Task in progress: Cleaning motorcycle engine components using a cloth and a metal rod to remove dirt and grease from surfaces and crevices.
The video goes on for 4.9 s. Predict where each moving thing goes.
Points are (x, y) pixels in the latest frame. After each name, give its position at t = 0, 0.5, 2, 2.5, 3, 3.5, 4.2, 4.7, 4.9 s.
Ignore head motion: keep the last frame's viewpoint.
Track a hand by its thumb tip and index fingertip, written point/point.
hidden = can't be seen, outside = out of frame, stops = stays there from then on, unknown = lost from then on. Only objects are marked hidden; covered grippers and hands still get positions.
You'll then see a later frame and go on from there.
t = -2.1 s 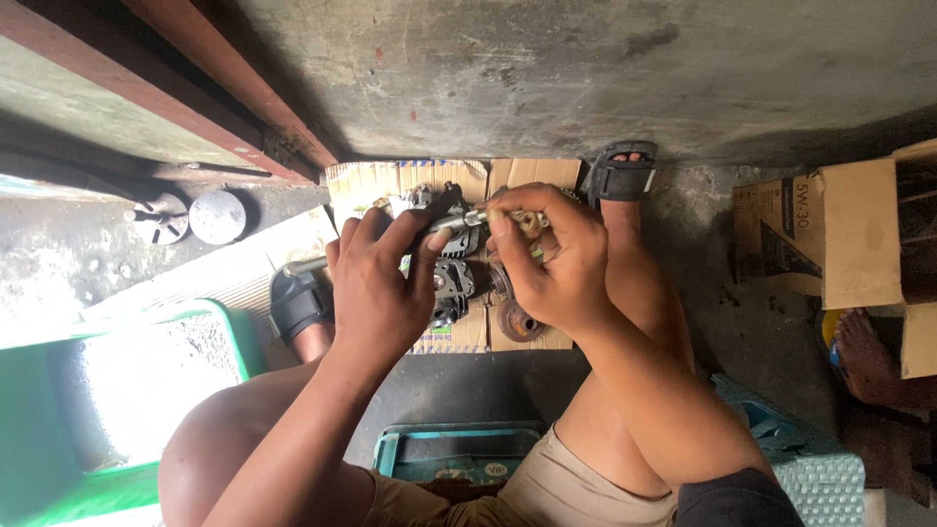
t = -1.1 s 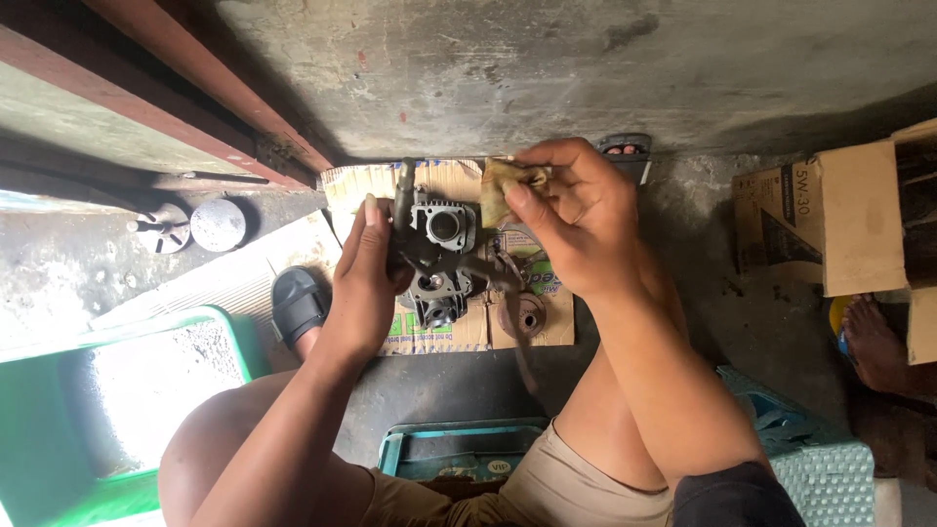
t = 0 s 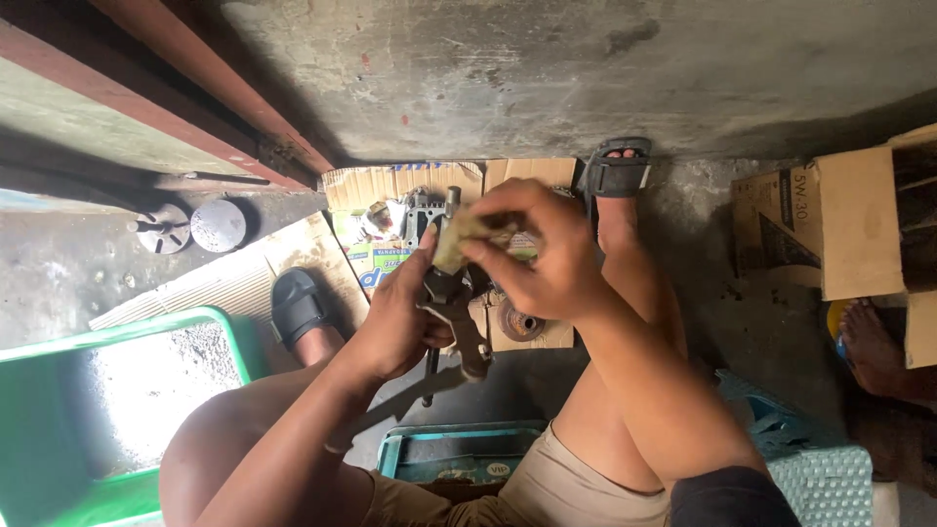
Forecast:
metal gear shift shaft with lever arm: (444, 290) (446, 295) (443, 270) (435, 265) (436, 268) (437, 267) (438, 270) (396, 270) (401, 274)
stained beige cloth: (466, 234) (472, 219) (490, 213) (497, 163) (513, 193) (491, 194) (490, 187) (495, 237) (486, 265)
left hand: (431, 235)/(455, 280) (434, 238)/(461, 281) (419, 236)/(427, 242) (401, 231)/(427, 252) (401, 232)/(431, 252) (400, 235)/(429, 252) (405, 237)/(435, 247) (441, 236)/(434, 218) (461, 252)/(462, 249)
right hand: (469, 238)/(479, 209) (486, 209)/(505, 198) (520, 198)/(481, 211) (540, 160)/(527, 169) (559, 159)/(526, 157) (490, 193)/(471, 172) (485, 180)/(486, 179) (522, 167)/(534, 241) (498, 192)/(520, 250)

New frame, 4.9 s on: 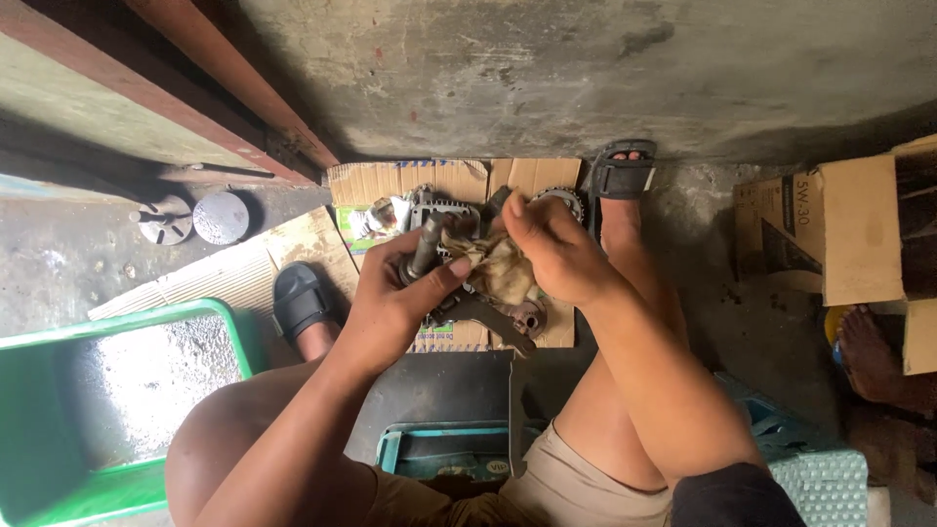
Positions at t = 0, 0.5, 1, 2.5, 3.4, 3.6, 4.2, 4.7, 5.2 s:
metal gear shift shaft with lever arm: (414, 272) (408, 273) (418, 269) (467, 249) (485, 280) (489, 293) (457, 288) (484, 299) (495, 328)
stained beige cloth: (498, 265) (467, 240) (494, 223) (512, 190) (530, 189) (548, 191) (507, 187) (529, 266) (548, 307)
left hand: (475, 252)/(475, 249) (462, 244)/(470, 273) (457, 252)/(447, 243) (484, 258)/(460, 241) (463, 248)/(477, 307) (471, 260)/(475, 317) (461, 292)/(479, 318) (477, 274)/(483, 319) (510, 341)/(503, 342)
right hand: (511, 194)/(531, 251) (473, 243)/(469, 255) (505, 183)/(520, 229) (494, 193)/(482, 209) (504, 204)/(486, 158) (547, 196)/(525, 187) (576, 242)/(495, 144) (627, 184)/(554, 247) (673, 236)/(582, 289)

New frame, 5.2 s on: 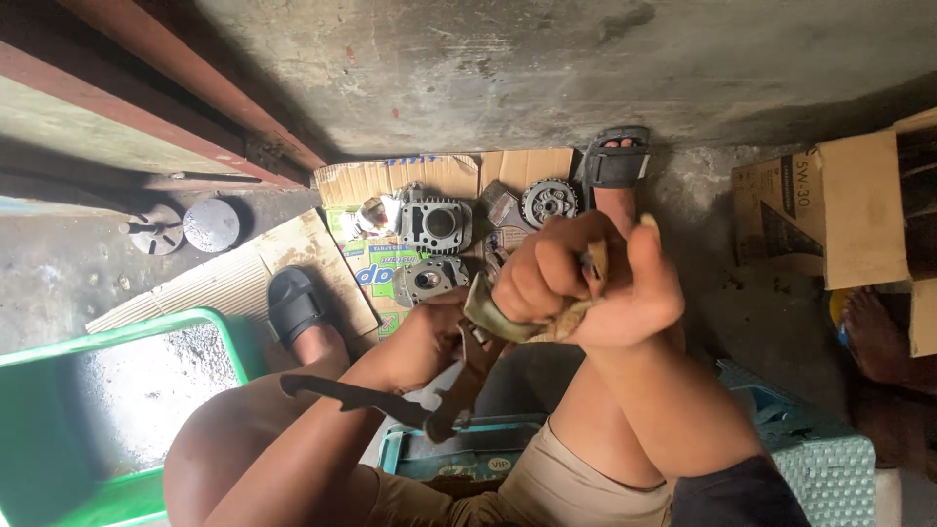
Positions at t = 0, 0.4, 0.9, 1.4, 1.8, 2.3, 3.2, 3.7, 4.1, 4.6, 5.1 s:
metal gear shift shaft with lever arm: (476, 329) (492, 279) (492, 277) (491, 266) (484, 272) (472, 273) (494, 295) (477, 255) (505, 272) (456, 240) (427, 234)
stained beige cloth: (520, 310) (546, 259) (528, 270) (527, 260) (523, 265) (513, 271) (523, 269) (529, 259) (602, 223) (482, 219) (487, 192)
left hand: (497, 340)/(491, 341) (516, 301)/(496, 291) (482, 264)/(495, 316) (504, 286)/(493, 252) (488, 282)/(491, 263) (475, 262)/(502, 255) (490, 269)/(499, 311) (489, 264)/(485, 300) (506, 256)/(489, 319) (427, 227)/(461, 297) (389, 221)/(449, 275)
right hand: (647, 233)/(556, 291) (669, 183)/(611, 241) (643, 188)/(592, 253) (645, 182)/(601, 243) (628, 185)/(586, 249) (611, 189)/(578, 257) (645, 196)/(597, 254) (631, 175)/(594, 236) (734, 149)/(678, 197) (494, 209)/(514, 134) (463, 205)/(449, 215)

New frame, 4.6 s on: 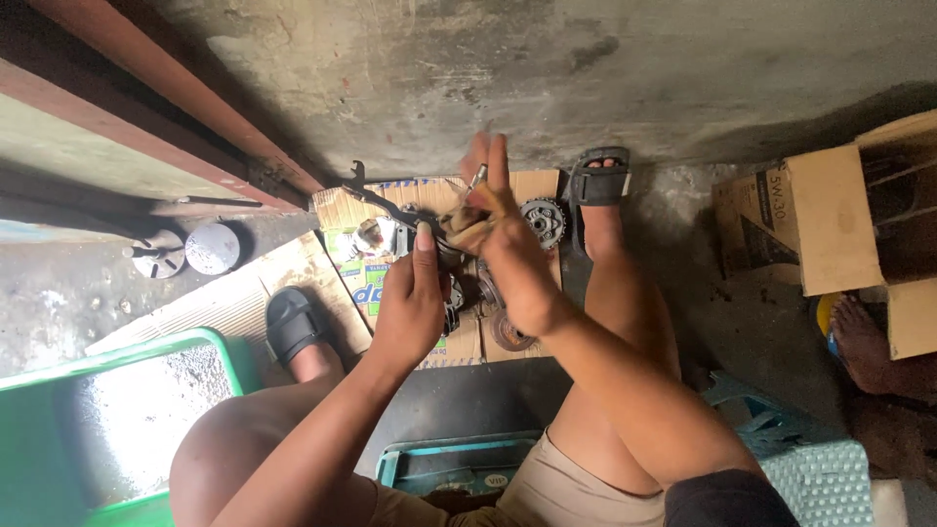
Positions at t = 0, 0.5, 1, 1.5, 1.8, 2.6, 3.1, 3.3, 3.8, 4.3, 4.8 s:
metal gear shift shaft with lever arm: (444, 246) (416, 240) (392, 235) (362, 227) (337, 219) (371, 224) (365, 222) (357, 217) (372, 222) (375, 226) (390, 232)
stained beige cloth: (468, 227) (471, 200) (488, 202) (451, 244) (424, 230) (449, 229) (469, 217) (461, 226) (476, 252) (461, 267) (492, 203)
left hand: (416, 234)/(450, 300) (380, 228)/(437, 279) (357, 222)/(419, 264) (434, 236)/(396, 245) (409, 227)/(365, 243) (420, 248)/(389, 244) (439, 244)/(399, 245) (428, 240)/(386, 238) (441, 243)/(400, 249) (440, 247)/(400, 248) (360, 230)/(414, 262)
right hand: (479, 217)/(495, 148) (448, 211)/(436, 222) (495, 179)/(475, 185) (464, 223)/(455, 223) (437, 249)/(436, 238) (457, 229)/(456, 227) (462, 235)/(485, 176) (460, 256)/(459, 174) (463, 243)/(465, 216) (460, 257)/(452, 240) (507, 175)/(522, 193)

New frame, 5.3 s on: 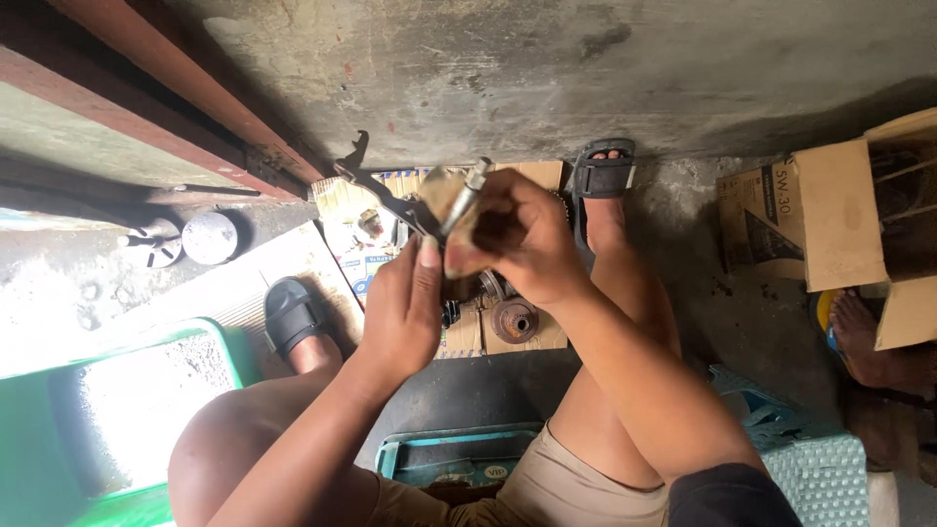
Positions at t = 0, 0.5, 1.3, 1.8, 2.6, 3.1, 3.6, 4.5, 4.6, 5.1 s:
metal gear shift shaft with lever arm: (438, 239) (464, 248) (479, 245) (473, 256) (494, 272) (424, 233) (457, 255) (448, 244) (447, 243) (436, 243)
stained beige cloth: (457, 220) (493, 235) (524, 204) (512, 237) (606, 161) (584, 181) (495, 203) (504, 214) (505, 214) (486, 216)
left hand: (415, 246)/(449, 271) (457, 254)/(474, 274) (485, 253)/(472, 276) (450, 254)/(473, 302) (491, 280)/(467, 293) (383, 231)/(429, 274) (453, 267)/(438, 289) (431, 246)/(431, 246) (427, 248)/(429, 245) (410, 246)/(420, 243)
right hand: (462, 235)/(467, 201) (472, 238)/(467, 236) (537, 171)/(521, 177) (533, 199)/(504, 219) (652, 143)/(622, 158) (627, 186)/(591, 163) (562, 223)/(536, 119) (506, 224)/(502, 167) (498, 222)/(500, 175) (485, 195)/(471, 201)

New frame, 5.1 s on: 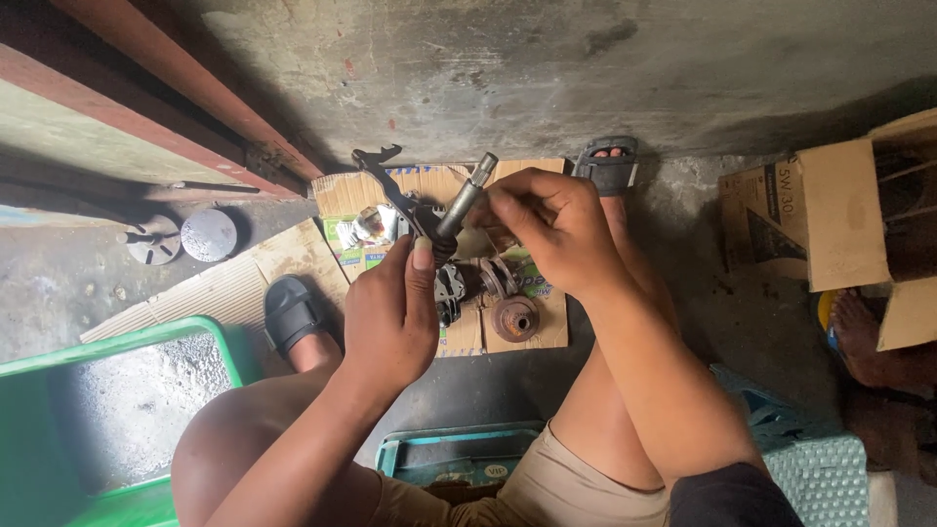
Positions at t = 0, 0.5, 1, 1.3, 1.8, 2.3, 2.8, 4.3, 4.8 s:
metal gear shift shaft with lever arm: (439, 243) (443, 246) (440, 247) (441, 248) (446, 249) (453, 253) (457, 256) (417, 235) (404, 264)
stained beige cloth: (490, 217) (497, 202) (505, 172) (507, 161) (506, 205) (499, 206) (488, 231) (453, 184) (432, 248)
left hand: (413, 247)/(422, 243) (419, 252)/(425, 246) (411, 253)/(422, 245) (414, 253)/(420, 245) (419, 256)/(424, 250) (428, 257)/(440, 258) (442, 266)/(448, 267) (419, 263)/(405, 217) (378, 248)/(407, 274)
right hand: (489, 195)/(474, 201) (492, 196)/(512, 179) (506, 203)/(507, 175) (517, 200)/(503, 122) (499, 198)/(495, 169) (549, 228)/(537, 126) (495, 236)/(489, 185) (462, 163)/(443, 181) (406, 234)/(410, 219)

